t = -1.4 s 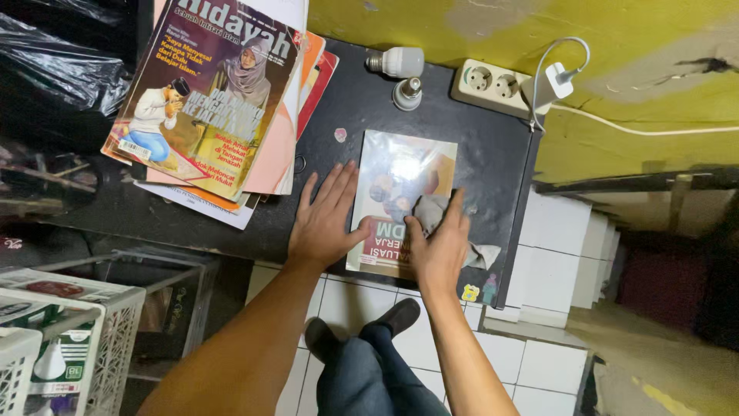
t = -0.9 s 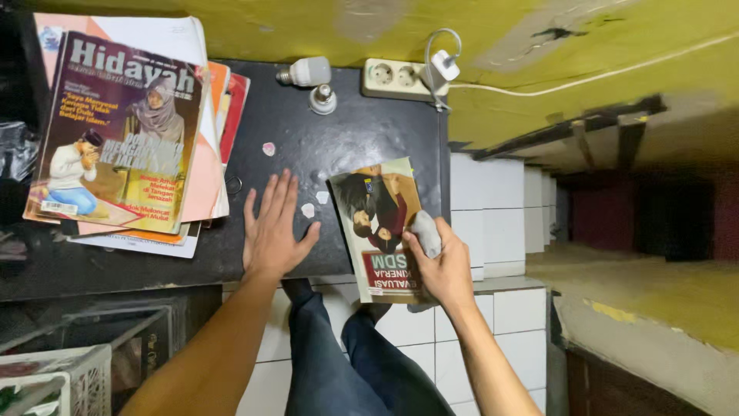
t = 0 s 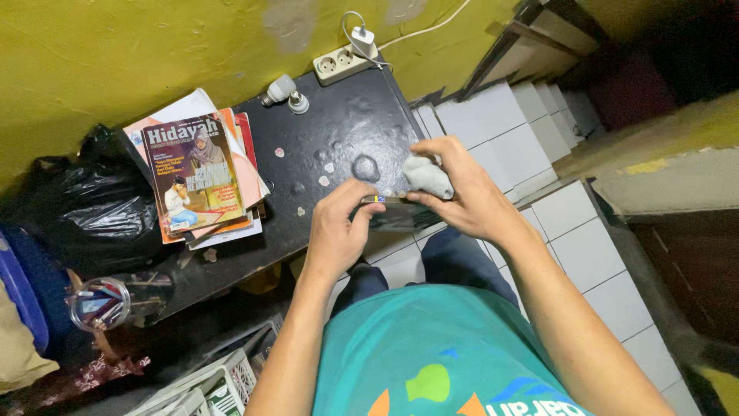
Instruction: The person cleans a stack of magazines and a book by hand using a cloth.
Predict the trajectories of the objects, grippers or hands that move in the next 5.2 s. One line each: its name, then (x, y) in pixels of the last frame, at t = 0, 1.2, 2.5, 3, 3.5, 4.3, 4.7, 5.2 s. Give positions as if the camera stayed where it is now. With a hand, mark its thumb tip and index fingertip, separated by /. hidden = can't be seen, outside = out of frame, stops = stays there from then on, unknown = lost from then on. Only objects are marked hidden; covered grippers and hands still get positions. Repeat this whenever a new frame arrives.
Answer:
Evaluasi Kinerja SDM paperback book: (393, 202) (321, 245) (265, 273) (310, 251) (367, 232) (422, 190) (452, 185) (475, 172)
gray cleaning cloth: (427, 177) (308, 197) (265, 239) (391, 232) (389, 244) (477, 167) (492, 168) (516, 148)
left hand: (379, 203)/(372, 195) (302, 222)/(291, 222) (218, 269)/(212, 267) (243, 264)/(245, 260) (358, 221)/(355, 218) (387, 191)/(388, 189) (432, 163)/(426, 170) (457, 167)/(455, 167)
right hand: (413, 195)/(418, 151) (314, 206)/(316, 201) (265, 272)/(277, 234) (373, 238)/(397, 213) (369, 235)/(386, 207) (462, 180)/(467, 150) (475, 178)/(483, 150) (507, 165)/(514, 138)

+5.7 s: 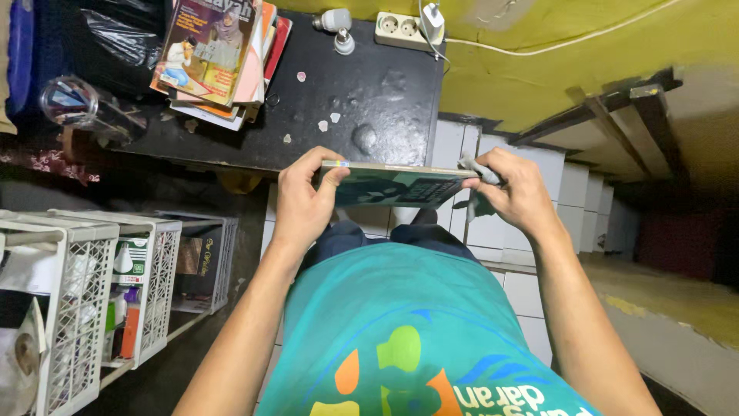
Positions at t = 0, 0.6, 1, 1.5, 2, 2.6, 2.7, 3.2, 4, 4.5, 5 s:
Evaluasi Kinerja SDM paperback book: (398, 186) (321, 182) (296, 181) (292, 170) (389, 185) (493, 171) (501, 172) (549, 150) (578, 176) (633, 195) (683, 238)
gray cleaning cloth: (479, 181) (354, 167) (322, 186) (322, 142) (430, 192) (521, 178) (529, 182) (570, 164) (601, 191) (652, 234) (688, 280)
left hand: (346, 164)/(339, 164) (302, 183)/(310, 171) (290, 176)/(290, 168) (299, 172)/(302, 163) (366, 180)/(374, 177) (483, 174)/(495, 168) (489, 170)/(506, 165) (542, 148)/(557, 145) (542, 167)/(559, 167) (630, 163)/(643, 163) (686, 224)/(699, 227)
right hand: (462, 183)/(476, 167) (340, 170)/(351, 150) (340, 191)/(324, 154) (312, 168)/(316, 140) (404, 202)/(413, 169) (496, 190)/(507, 165) (510, 191)/(522, 167) (549, 167)/(567, 144) (582, 182)/(597, 179) (630, 219)/(644, 215) (670, 266)/(693, 264)

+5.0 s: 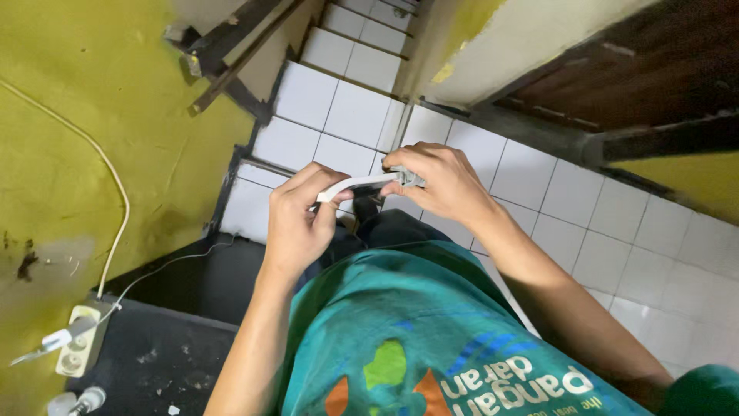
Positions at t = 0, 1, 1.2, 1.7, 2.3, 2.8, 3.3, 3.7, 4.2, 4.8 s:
Evaluasi Kinerja SDM paperback book: (359, 184) (573, 190) (654, 219) outside outside outside outside outside outside outside
gray cleaning cloth: (408, 177) (601, 205) (703, 249) outside outside outside outside outside outside outside
left hand: (340, 193)/(345, 184) (562, 188)/(559, 185) (606, 194)/(610, 193) (709, 239)/(718, 237) outside outside outside outside outside outside
right hand: (390, 188)/(392, 165) (577, 206)/(602, 194) (667, 241)/(696, 235) outside outside outside outside outside outside outside

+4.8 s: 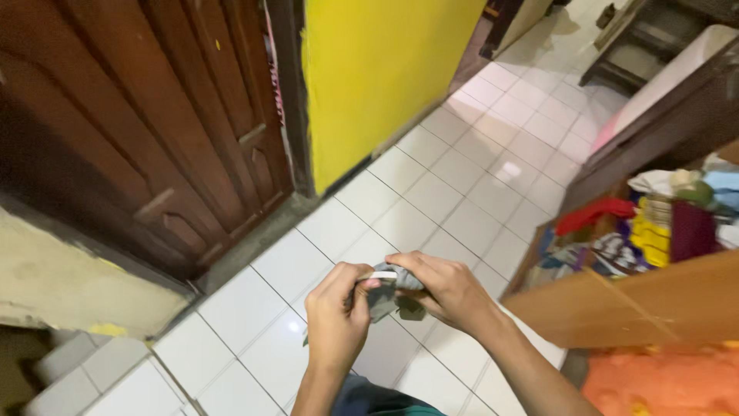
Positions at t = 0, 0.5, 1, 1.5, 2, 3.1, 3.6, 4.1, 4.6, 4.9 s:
Evaluasi Kinerja SDM paperback book: (376, 294) (401, 312) (430, 335) (438, 321) (393, 333) outside outside hidden hidden hidden
gray cleaning cloth: (404, 284) (427, 293) (441, 306) (488, 288) (428, 316) outside outside hidden hidden hidden
left hand: (368, 280)/(368, 275) (394, 286)/(392, 281) (413, 303)/(421, 292) (410, 295)/(408, 291) (392, 332)/(386, 310) outside outside unknown
right hand: (396, 298)/(388, 260) (415, 305)/(414, 279) (434, 314)/(430, 289) (461, 290)/(460, 270) (407, 321)/(407, 302) outside outside unknown

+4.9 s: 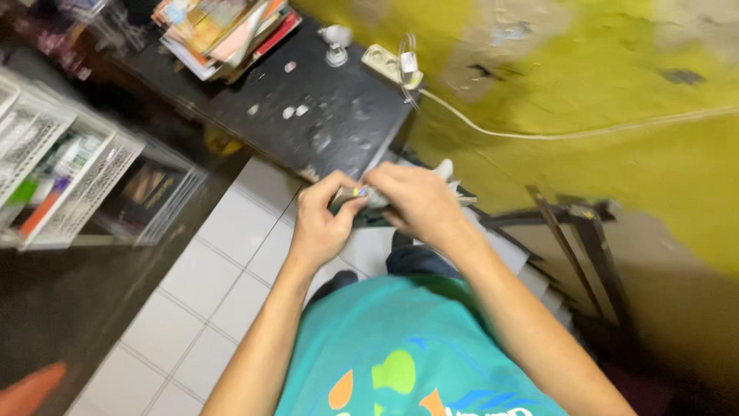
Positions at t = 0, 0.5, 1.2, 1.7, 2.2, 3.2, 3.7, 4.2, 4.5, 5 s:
Evaluasi Kinerja SDM paperback book: (365, 203) (396, 191) (346, 168) (234, 158) (232, 156) (226, 128) (107, 193) outside outside outside
gray cleaning cloth: (379, 198) (432, 173) (414, 139) (299, 141) (360, 108) (331, 120) (320, 115) (320, 115) hidden hidden
left hand: (357, 199)/(352, 195) (358, 192)/(352, 185) (312, 170)/(308, 174) (224, 161)/(221, 163) (240, 135)/(239, 135) (198, 141)/(201, 132) (95, 190)/(38, 192) (14, 263)/outside outside outside
right hand: (382, 208)/(371, 188) (444, 176)/(431, 160) (404, 146)/(379, 132) (240, 142)/(219, 115) (272, 144)/(261, 131) (273, 112)/(253, 90) (144, 180)/(128, 173) (21, 206)/(24, 200) outside outside

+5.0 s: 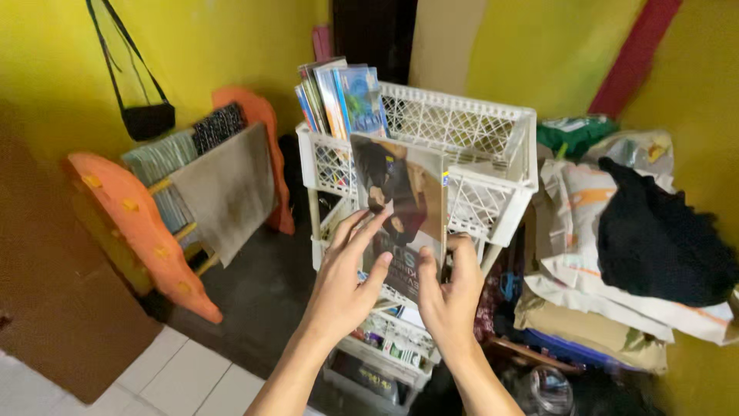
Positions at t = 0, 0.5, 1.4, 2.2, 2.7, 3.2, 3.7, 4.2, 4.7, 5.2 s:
Evaluasi Kinerja SDM paperback book: (401, 217) outside (336, 65) (329, 55) hidden hidden hidden hidden hidden hidden
bunch of upright books with colorful spines: (339, 102) (277, 17) (299, 43) (305, 47) (301, 36) (296, 5) (301, 32) (321, 34) (347, 62) hidden
left hand: (385, 253)/(384, 208) (277, 43)/(262, 5) (310, 25)/(312, 21) (296, 14)/outside (296, 18)/outside (279, 20)/(283, 0) (288, 34)/(288, 17) (311, 45)/(313, 12) (365, 124)/(363, 77) (432, 284)/(449, 249)
right hand: (424, 247)/(432, 247) (372, 37)/(379, 31) (329, 68)/(342, 72) (310, 53)/(326, 16) (299, 42)/(310, 12) (301, 33)/(302, 15) (295, 42)/(308, 17) (312, 49)/(331, 6) (370, 133)/(392, 97) (464, 311)/(491, 293)

